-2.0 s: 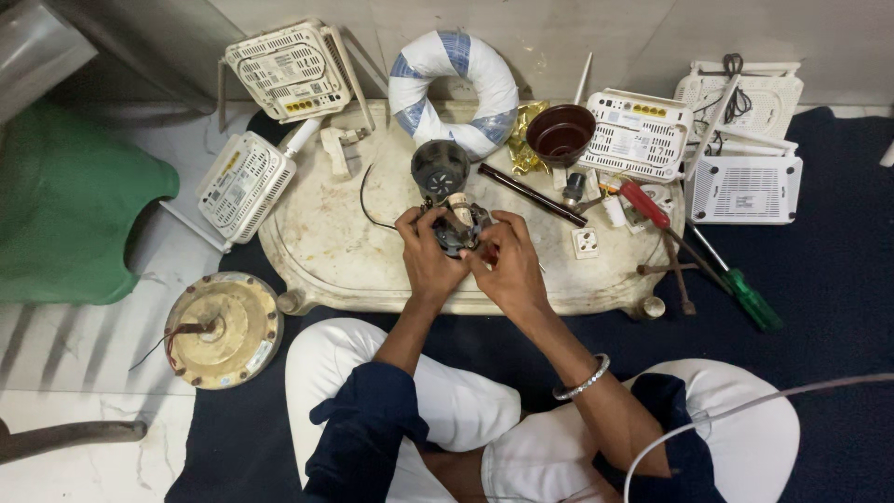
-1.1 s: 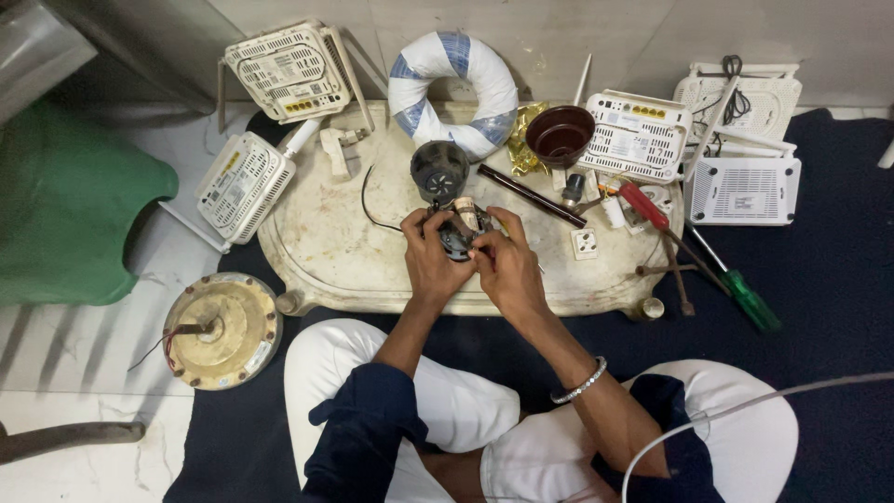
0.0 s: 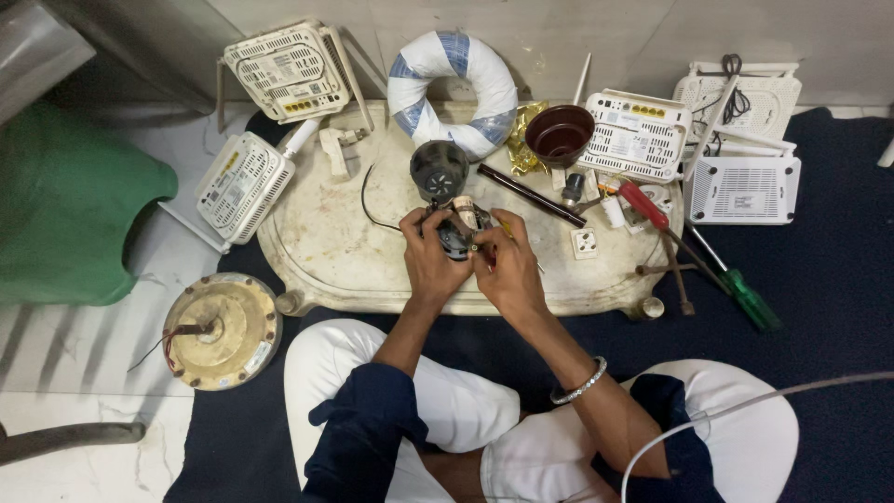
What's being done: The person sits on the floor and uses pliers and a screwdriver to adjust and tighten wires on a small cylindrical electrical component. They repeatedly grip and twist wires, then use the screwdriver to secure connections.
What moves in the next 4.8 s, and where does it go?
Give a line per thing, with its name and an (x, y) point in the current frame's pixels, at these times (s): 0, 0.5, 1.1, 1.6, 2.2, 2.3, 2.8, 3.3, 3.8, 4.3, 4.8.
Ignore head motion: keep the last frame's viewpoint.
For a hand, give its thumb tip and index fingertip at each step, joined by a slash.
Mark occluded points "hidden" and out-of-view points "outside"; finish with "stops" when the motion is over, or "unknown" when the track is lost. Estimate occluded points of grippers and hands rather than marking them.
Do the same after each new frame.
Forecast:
right hand: (473, 256)/(480, 242) (474, 256)/(478, 244) (470, 259)/(486, 241) (470, 256)/(484, 242) (470, 256)/(487, 238) (470, 253)/(486, 247) (473, 259)/(487, 238) (475, 262)/(483, 239) (472, 256)/(477, 241) (476, 247)/(478, 238) (505, 245)/(503, 236)

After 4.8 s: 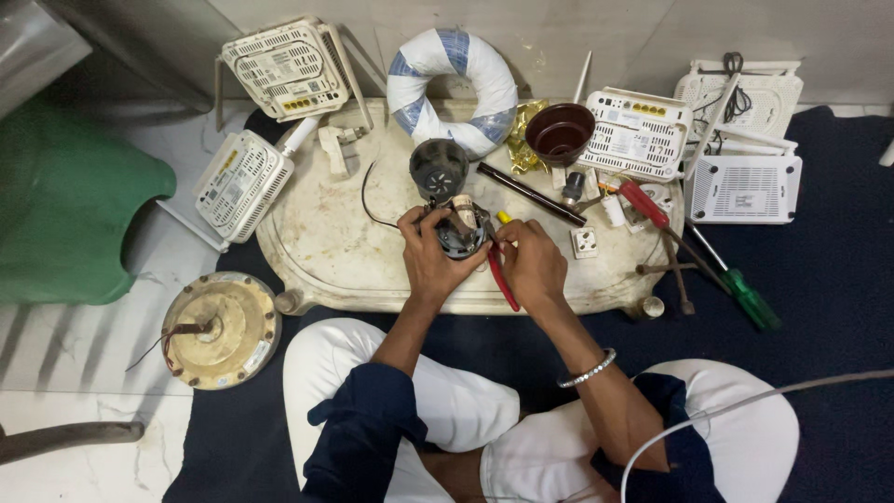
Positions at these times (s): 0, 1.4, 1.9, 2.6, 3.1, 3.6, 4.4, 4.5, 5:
left hand: (488, 245)/(441, 208) (484, 245)/(430, 207) (486, 249)/(430, 194) (483, 253)/(440, 206) (480, 253)/(457, 217) (486, 253)/(461, 215) (481, 254)/(455, 211) (480, 254)/(451, 208) (477, 251)/(440, 221)
right hand: (505, 244)/(503, 235) (481, 242)/(482, 223) (484, 239)/(479, 216) (479, 239)/(482, 222) (477, 241)/(483, 219) (478, 242)/(482, 225) (477, 242)/(481, 222) (476, 239)/(479, 219) (461, 250)/(483, 220)

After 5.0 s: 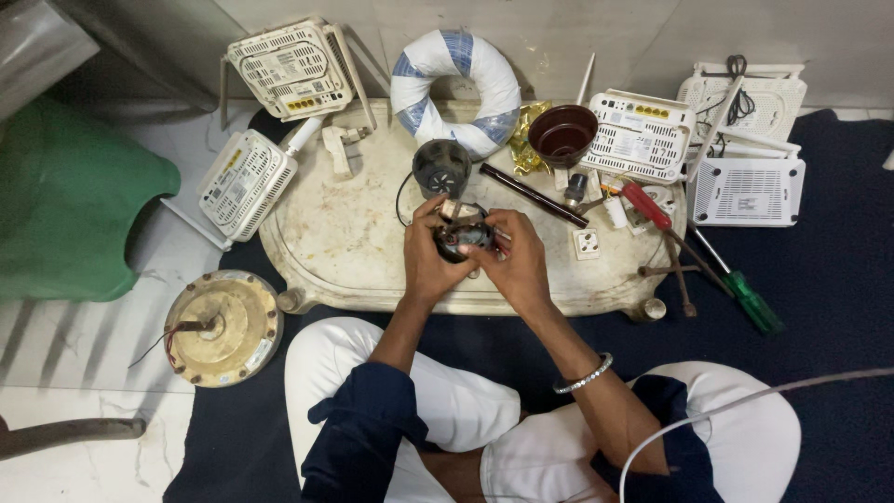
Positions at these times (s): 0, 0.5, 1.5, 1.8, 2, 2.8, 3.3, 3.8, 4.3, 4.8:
left hand: (480, 251)/(443, 220) (476, 250)/(457, 208) (478, 251)/(463, 214) stops
right hand: (465, 249)/(487, 220) (462, 255)/(479, 216) (464, 261)/(478, 219) (462, 258)/(486, 243) (464, 254)/(483, 248) (468, 254)/(481, 243) (484, 257)/(477, 247) (481, 257)/(477, 244) (472, 254)/(476, 243) (472, 256)/(480, 231)

